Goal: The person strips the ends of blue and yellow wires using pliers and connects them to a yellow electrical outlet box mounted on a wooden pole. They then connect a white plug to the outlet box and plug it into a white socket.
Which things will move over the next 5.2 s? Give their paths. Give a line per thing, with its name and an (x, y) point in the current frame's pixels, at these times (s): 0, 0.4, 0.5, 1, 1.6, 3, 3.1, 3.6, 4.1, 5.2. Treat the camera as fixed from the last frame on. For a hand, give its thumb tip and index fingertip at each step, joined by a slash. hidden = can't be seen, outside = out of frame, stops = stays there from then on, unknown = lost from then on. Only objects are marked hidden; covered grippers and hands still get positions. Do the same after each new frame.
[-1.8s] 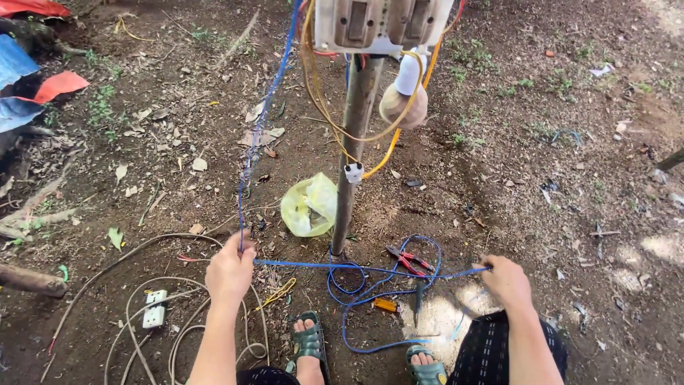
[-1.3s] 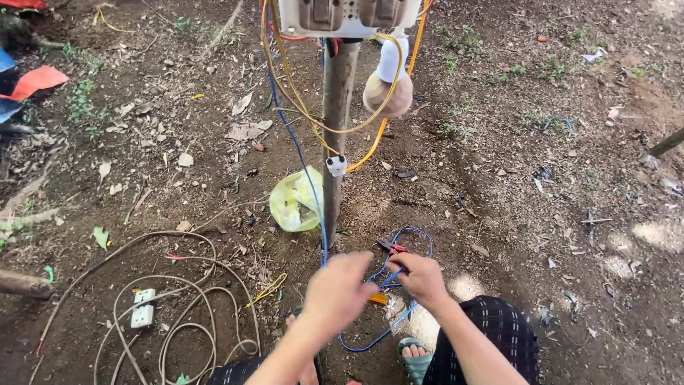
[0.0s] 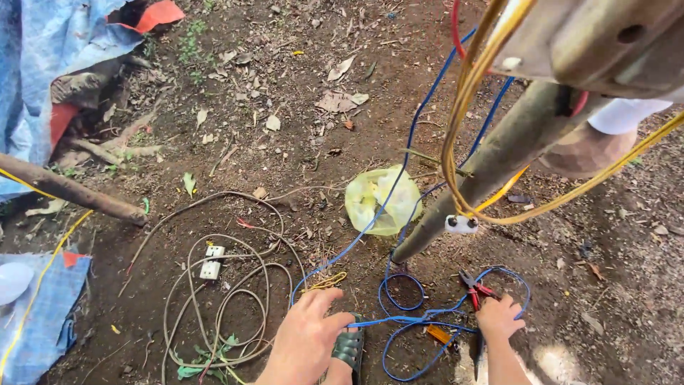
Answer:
blue electrical wire: (390, 319) (395, 302) (399, 296) (423, 353) outside (451, 336) (460, 335) (484, 348) (486, 349) (481, 345)
red-handled pliers: (474, 289) (477, 290) (483, 279) outside outside (514, 360) (528, 361) (548, 367) stops
left hand: (344, 328)/(350, 321) (347, 303)/(360, 292) (350, 293)/(364, 284) (364, 333)/(379, 321) outside (445, 362)/(447, 309) (450, 376)/(455, 344) (455, 374)/(461, 370) (460, 382)/(471, 374) (455, 375)/(465, 363)
right hand: (482, 311)/(489, 301) (474, 301)/(476, 297) (481, 300)/(482, 292) (467, 378)/(474, 337) (538, 370)/(529, 357) (451, 361)/(448, 353) (458, 357)/(455, 350) (462, 360)/(468, 359) (470, 362)/(472, 361) (466, 365)/(470, 362)

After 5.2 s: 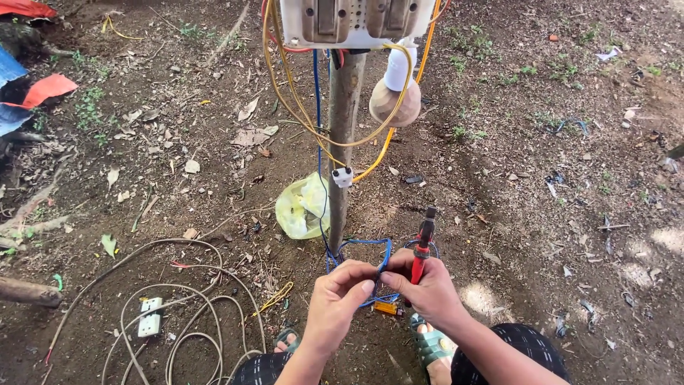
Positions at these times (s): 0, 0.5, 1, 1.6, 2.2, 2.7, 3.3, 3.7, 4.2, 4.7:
blue electrical wire: (386, 258) (387, 260) (386, 258) (386, 260) (391, 262) (393, 262) (395, 262) (396, 264) (368, 269) (375, 269)
red-handled pliers: (422, 249) (421, 258) (413, 262) (415, 252) (418, 247) (418, 246) (423, 247) (423, 242) (403, 238) (421, 239)
right hand: (380, 277)/(384, 275) (377, 277)/(379, 277) (386, 276)/(392, 283) (385, 276)/(383, 274) (385, 274)/(388, 276) (387, 276)/(384, 275) (391, 275)/(389, 276) (394, 275)/(393, 277) (380, 271)/(377, 267) (399, 262)/(398, 262)

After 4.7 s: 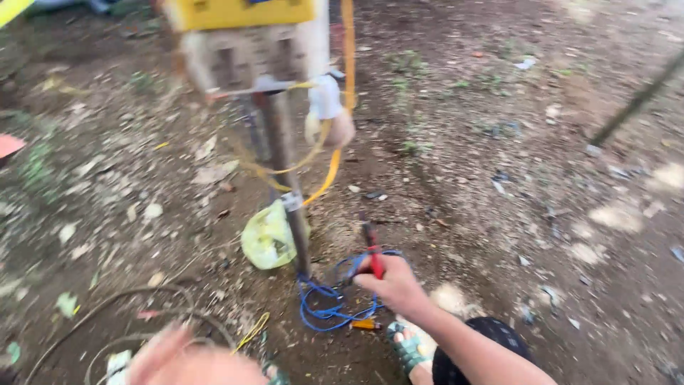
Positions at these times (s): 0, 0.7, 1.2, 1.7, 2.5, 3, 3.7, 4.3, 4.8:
blue electrical wire: (337, 291) (321, 298) stops
red-handled pliers: (374, 255) (356, 284) (352, 287) (368, 252) (408, 240) (423, 233) (405, 246) (440, 258) (393, 242)
long beige cable: (144, 315) (144, 315) (144, 315) (144, 315) outside outside outside stops
left hand: (276, 334)/(273, 311) (452, 327)/(440, 320) (459, 306)/(458, 293) outside outside outside outside (277, 349)/(274, 340) outside
right hand: (357, 280)/(356, 280) (371, 297)/(376, 298) (364, 297)/(371, 302) (380, 264)/(378, 259) (424, 260)/(425, 259) (438, 251)/(438, 251) (421, 267)/(422, 268) (458, 286)/(454, 283) (404, 266)/(403, 263)

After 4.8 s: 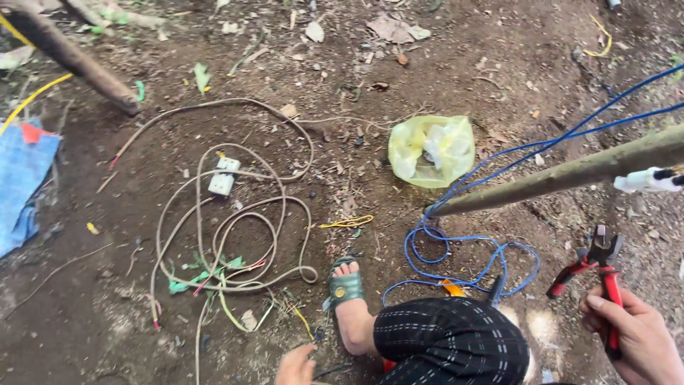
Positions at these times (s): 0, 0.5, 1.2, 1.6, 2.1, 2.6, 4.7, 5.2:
red-handled pliers: (598, 267) (575, 253) (570, 260) (576, 262) (578, 258) (608, 275) hidden hidden
pale yellow-green wire scrap: (244, 326) (244, 326) (244, 326) (245, 333) (91, 376) hidden hidden hidden
left hand: (309, 360)/(310, 344) outside (260, 358)/(255, 343) (283, 343)/(280, 358) outside (233, 346)/(228, 340) (283, 297)/(282, 293) (180, 302)/(151, 301)
right hand: (591, 300)/(590, 296) (577, 265)/(575, 267) (562, 284)/(560, 276) (569, 285)/(566, 281) (573, 283)/(570, 276) (600, 299)/(598, 295) unknown

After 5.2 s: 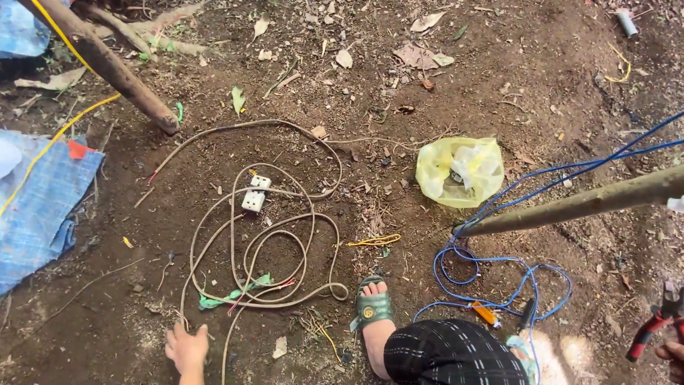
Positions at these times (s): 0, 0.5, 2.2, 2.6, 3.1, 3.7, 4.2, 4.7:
long beige cable: (269, 231) (271, 235) (338, 256) (484, 139) (329, 181) (331, 188) (324, 186) (325, 189)
white socket block with black tape: hidden hidden (564, 314) (665, 383) (642, 326) (637, 291) (645, 283) (662, 284)
left hand: (204, 323)/(175, 321) (201, 299)/(181, 301) (354, 362)/(335, 349) outside (625, 285)/(607, 260) (645, 277)/(615, 220) (615, 279)/(595, 234) (630, 286)/(607, 237)

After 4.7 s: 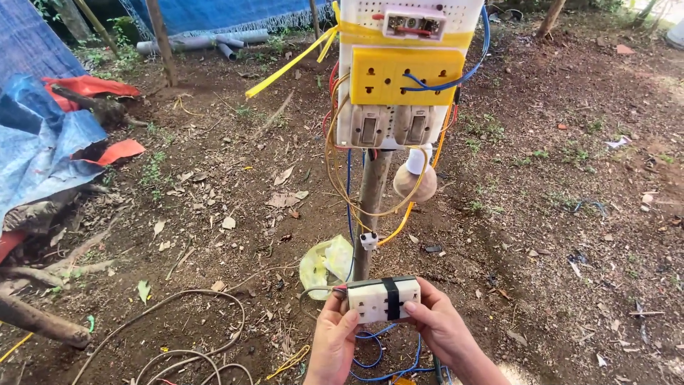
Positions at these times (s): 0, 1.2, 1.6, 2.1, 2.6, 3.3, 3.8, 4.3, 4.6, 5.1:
long beige cable: (192, 337) outside outside (175, 335) (176, 343) (177, 352) (180, 354) (179, 363) stops
white socket block with black tape: (383, 301) (412, 297) (411, 301) (406, 307) (399, 298) (384, 295) (385, 296) (385, 298) (376, 311) (369, 317)
left hand: (358, 311)/(351, 285) (402, 342)/(396, 296) (409, 350)/(392, 283) (410, 346)/(394, 300) (408, 336)/(387, 291) (398, 334)/(377, 294) (394, 331)/(370, 294) (395, 341)/(366, 287) (373, 324)/(369, 296) (365, 325)/(362, 299)
right hand: (402, 305)/(395, 285) (424, 288)/(417, 281) (418, 294)/(410, 284) (405, 306)/(399, 293) (402, 315)/(395, 299) (402, 315)/(397, 289) (397, 329)/(378, 307) (404, 332)/(387, 308) (397, 340)/(386, 317) (388, 353)/(384, 317)

